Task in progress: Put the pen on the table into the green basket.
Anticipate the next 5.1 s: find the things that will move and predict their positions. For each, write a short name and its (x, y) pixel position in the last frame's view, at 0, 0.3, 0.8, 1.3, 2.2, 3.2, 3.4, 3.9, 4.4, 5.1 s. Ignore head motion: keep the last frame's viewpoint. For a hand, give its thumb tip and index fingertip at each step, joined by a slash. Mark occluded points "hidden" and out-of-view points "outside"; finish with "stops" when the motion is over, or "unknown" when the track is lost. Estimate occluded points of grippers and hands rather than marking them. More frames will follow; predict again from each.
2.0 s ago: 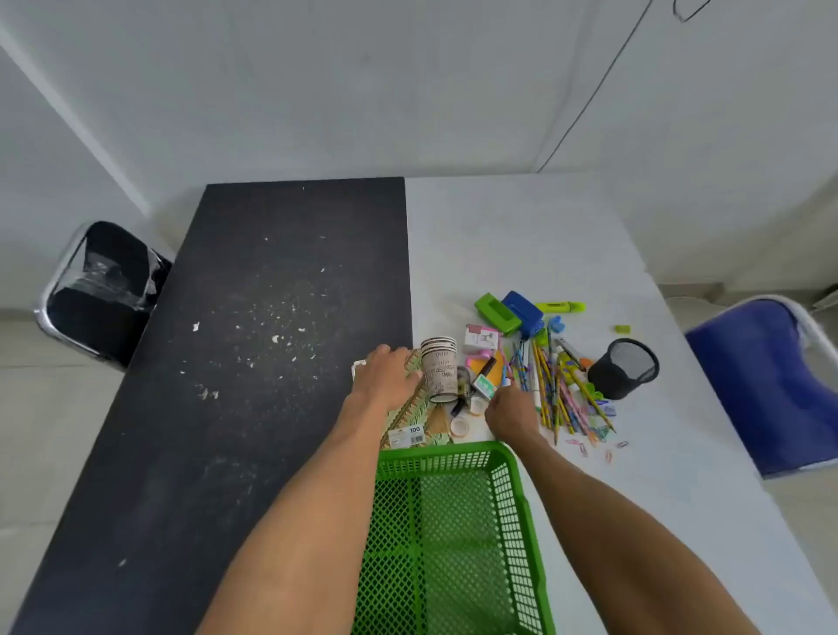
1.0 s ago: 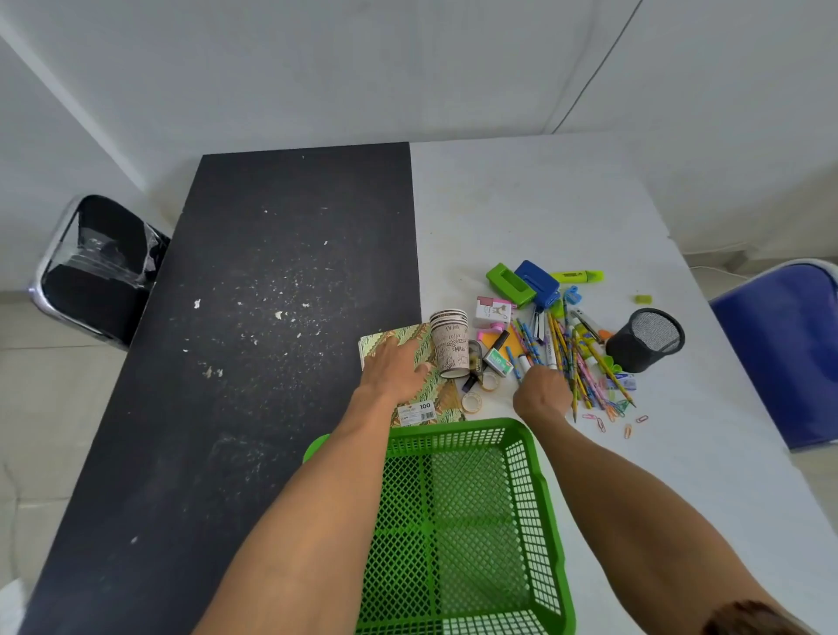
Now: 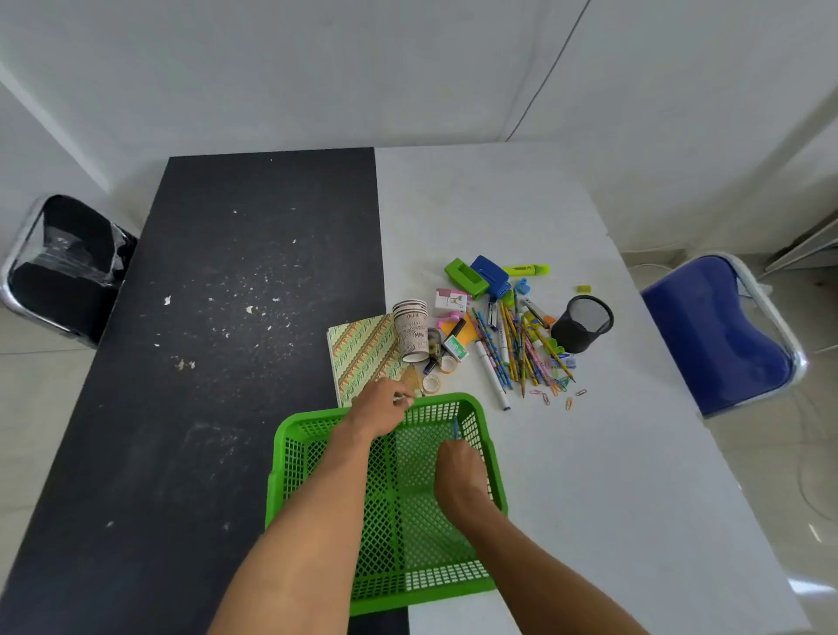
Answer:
blue pencil: (457, 432) (461, 436) (489, 480) stops
blue patterned pencil: hidden hidden hidden (515, 348) (523, 374) (459, 455) (468, 458) stops
yellow and dark striped pencil: hidden hidden hidden hidden hidden hidden hidden (525, 356) (521, 343) (486, 340)
left hand: (412, 402)/(416, 398) (412, 402)/(421, 394) (415, 398)/(419, 394) (421, 400)/(418, 399) (415, 398)/(407, 392) (434, 432)/(436, 439) (441, 439)/(448, 452) (491, 356)/(494, 364) (509, 359)/(512, 360) (492, 336)/(493, 335)
right hand: (460, 466)/(452, 457) (463, 469)/(454, 459) (465, 421)/(461, 427) (524, 365)/(514, 369) (538, 389)/(526, 396) (470, 487)/(462, 491) (487, 439)/(489, 443) (535, 385)/(535, 380) (528, 361)/(528, 366) (502, 345)/(495, 344)

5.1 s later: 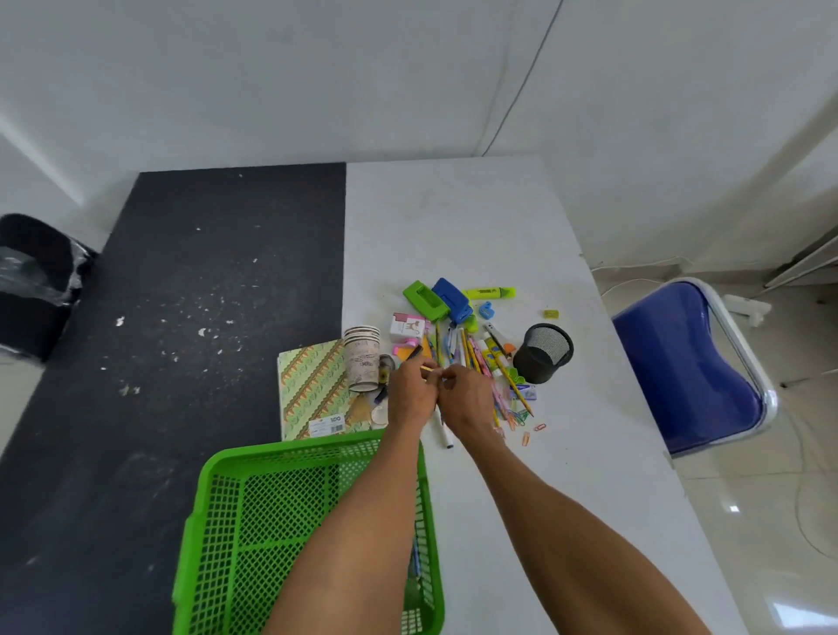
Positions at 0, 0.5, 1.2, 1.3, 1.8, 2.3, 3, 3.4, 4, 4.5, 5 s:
yellow and dark striped pencil: (437, 372) (378, 480) (404, 486) (403, 507) (403, 507) (403, 507) hidden hidden hidden hidden hidden
yellow pencil: (513, 386) (513, 386) (513, 386) (513, 386) (513, 386) (511, 379) (433, 397) (379, 490) (396, 501) (403, 490) (413, 520)
left hand: (437, 370)/(438, 369) (361, 512)/(368, 515) (383, 515)/(399, 517) (380, 490)/(396, 493) (444, 402)/(453, 399) (476, 419)/(480, 417) (425, 392)/(424, 382) (372, 492)/(375, 485) (380, 522)/(389, 514) (397, 508)/(406, 505) (403, 419)/(409, 415)
right hand: (445, 380)/(441, 379) (373, 522)/(371, 521) (388, 511)/(386, 508) (387, 495)/(381, 498) (505, 403)/(495, 400) (517, 395)/(518, 396) (436, 432)/(434, 421) (381, 553)/(378, 547) (398, 548)/(389, 533) (406, 523)/(395, 532) (437, 453)/(432, 441)

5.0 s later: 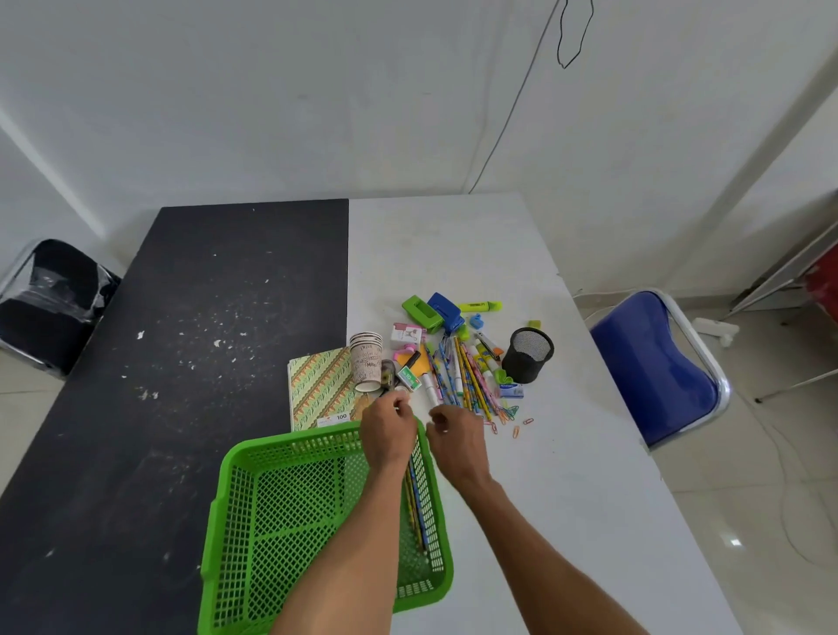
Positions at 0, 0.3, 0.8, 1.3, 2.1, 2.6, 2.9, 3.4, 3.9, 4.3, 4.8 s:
yellow patterned pencil: hidden (468, 375) (472, 375) (462, 377) (399, 480) (400, 475) (407, 506) stops
pink pencil: hidden hidden hidden hidden hidden hidden (478, 382) (478, 382) (480, 380) (484, 385) (403, 440)
left hand: (404, 401)/(410, 398) (430, 389)/(432, 387) (417, 393)/(418, 397) (404, 400)/(398, 404) (330, 478)/(332, 414) (335, 471)/(332, 414) (359, 475)/(366, 444) (402, 480)/(401, 473) (405, 476)/(400, 467) (393, 481)/(402, 472) (383, 477)/(382, 482)
right hand: (435, 429)/(430, 420) (484, 400)/(479, 400) (485, 396)/(487, 396) (472, 401)/(471, 404) (404, 509)/(397, 505) (401, 500)/(396, 497) (410, 446)/(406, 457) (492, 412)/(489, 407) (497, 404)/(497, 401) (489, 410)/(492, 398) (408, 474)/(404, 455)

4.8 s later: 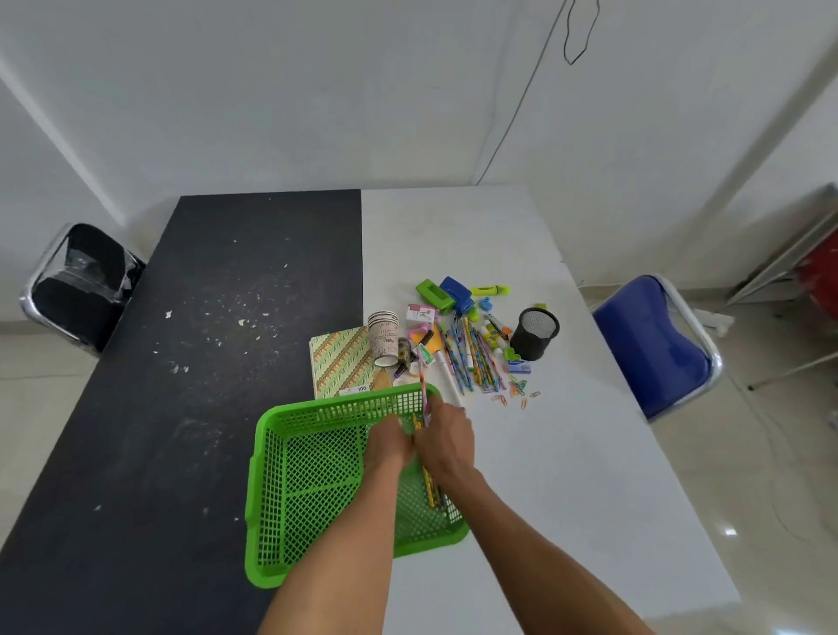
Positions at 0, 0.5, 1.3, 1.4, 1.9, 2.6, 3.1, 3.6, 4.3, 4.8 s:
pink pencil: (424, 403) (423, 443) (430, 463) stops
yellow pencil: hidden hidden hidden (474, 342) (474, 342) (473, 344) (405, 399) (415, 447) (411, 433) (425, 463)
left hand: (407, 434)/(406, 439) (378, 467)/(386, 458) (400, 404)/(405, 379) (407, 396)/(413, 374) (416, 379)/(413, 379) (402, 380)/(394, 375) (350, 437)/(349, 387) (340, 501)/(342, 450) (363, 469)/(360, 430) (424, 388)/(420, 367)
right hand: (432, 429)/(427, 412) (428, 465)/(423, 456) (446, 385)/(442, 383) (464, 379)/(461, 377) (482, 362)/(480, 364) (477, 370)/(480, 372) (413, 427)/(413, 424) (428, 472)/(422, 466) (422, 459)/(416, 453) (472, 379)/(475, 371)

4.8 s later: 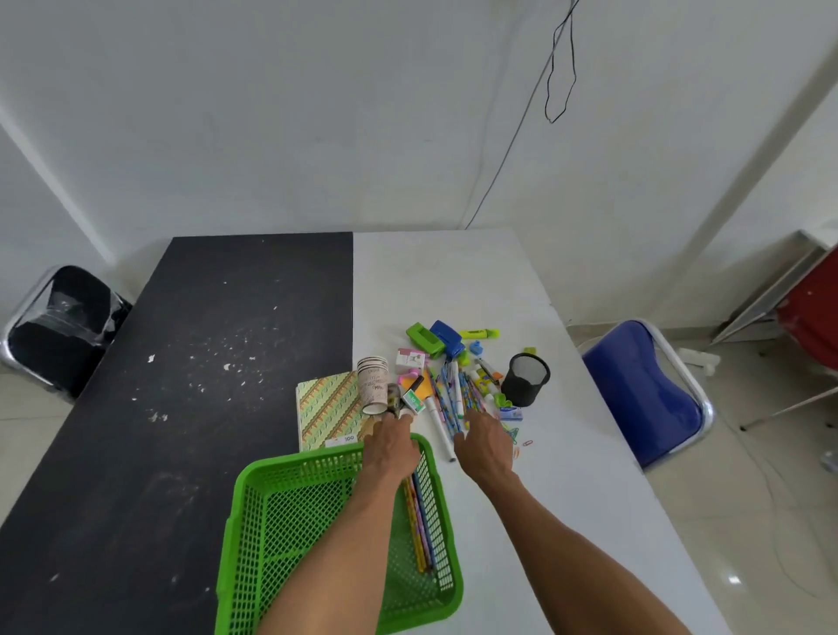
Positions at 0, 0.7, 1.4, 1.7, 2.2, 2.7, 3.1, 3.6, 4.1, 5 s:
pale pink patterned pencil: hidden (482, 394) (483, 398) (471, 393) (395, 443) (411, 491) (413, 493) (424, 525) stops
left hand: (413, 442)/(409, 418) (457, 410)/(451, 398) (460, 407)/(454, 396) (444, 410)/(438, 395) (381, 464)/(384, 440) (365, 512)/(367, 486) (364, 510)/(367, 482) (396, 458)/(398, 437) (449, 422)/(445, 410) (454, 413)/(449, 403)
right hand: (463, 432)/(465, 423) (498, 412)/(494, 409) (489, 414)/(495, 412) (475, 417)/(479, 413) (403, 483)/(407, 472) (414, 530)/(414, 514) (413, 527)/(410, 520) (438, 454)/(436, 446) (494, 435)/(499, 427) (485, 422)/(490, 419)

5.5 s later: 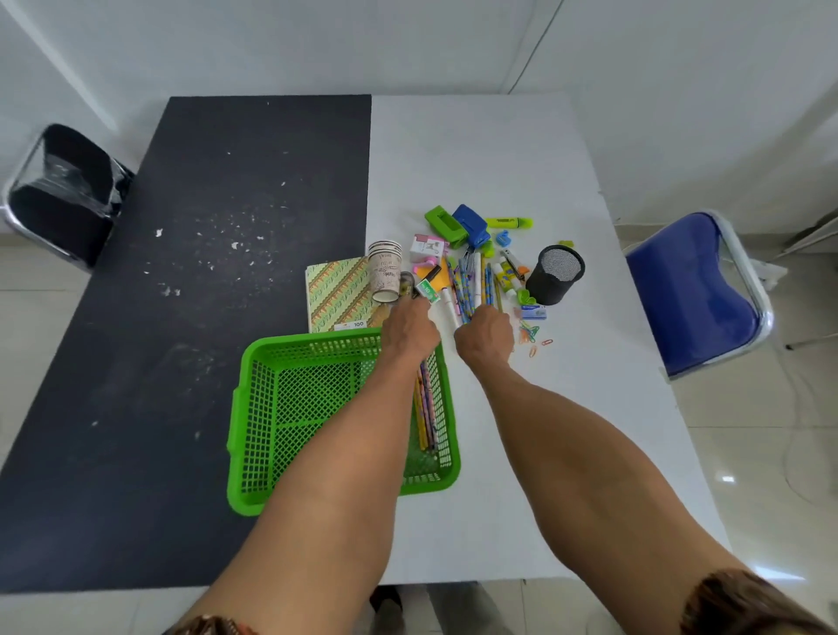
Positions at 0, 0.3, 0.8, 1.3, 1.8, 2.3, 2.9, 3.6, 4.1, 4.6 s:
blue patterned pencil: (488, 295) (414, 337) (420, 379) (419, 368) (429, 407) (429, 407) (429, 407) (429, 407) (429, 407) hidden
yellow-green pencil: hidden hidden (500, 304) (500, 304) (500, 304) (500, 304) (501, 294) (481, 310) (404, 354) (405, 374)
left hand: (426, 320)/(424, 303) (376, 357)/(376, 329) (354, 385)/(352, 363) (360, 374)/(358, 346) (391, 325)/(386, 306) (443, 296)/(439, 279) (456, 295)/(449, 281) (425, 308)/(418, 291) (376, 349)/(374, 321) (369, 366)/(364, 342)
right hand: (475, 333)/(475, 325) (418, 364)/(417, 356) (421, 407)/(418, 395) (406, 394)/(403, 391) (471, 339)/(473, 324) (517, 326)/(521, 318) (513, 313)/(513, 309) (489, 334)/(489, 323) (425, 376)/(427, 372) (414, 403)/(412, 392)

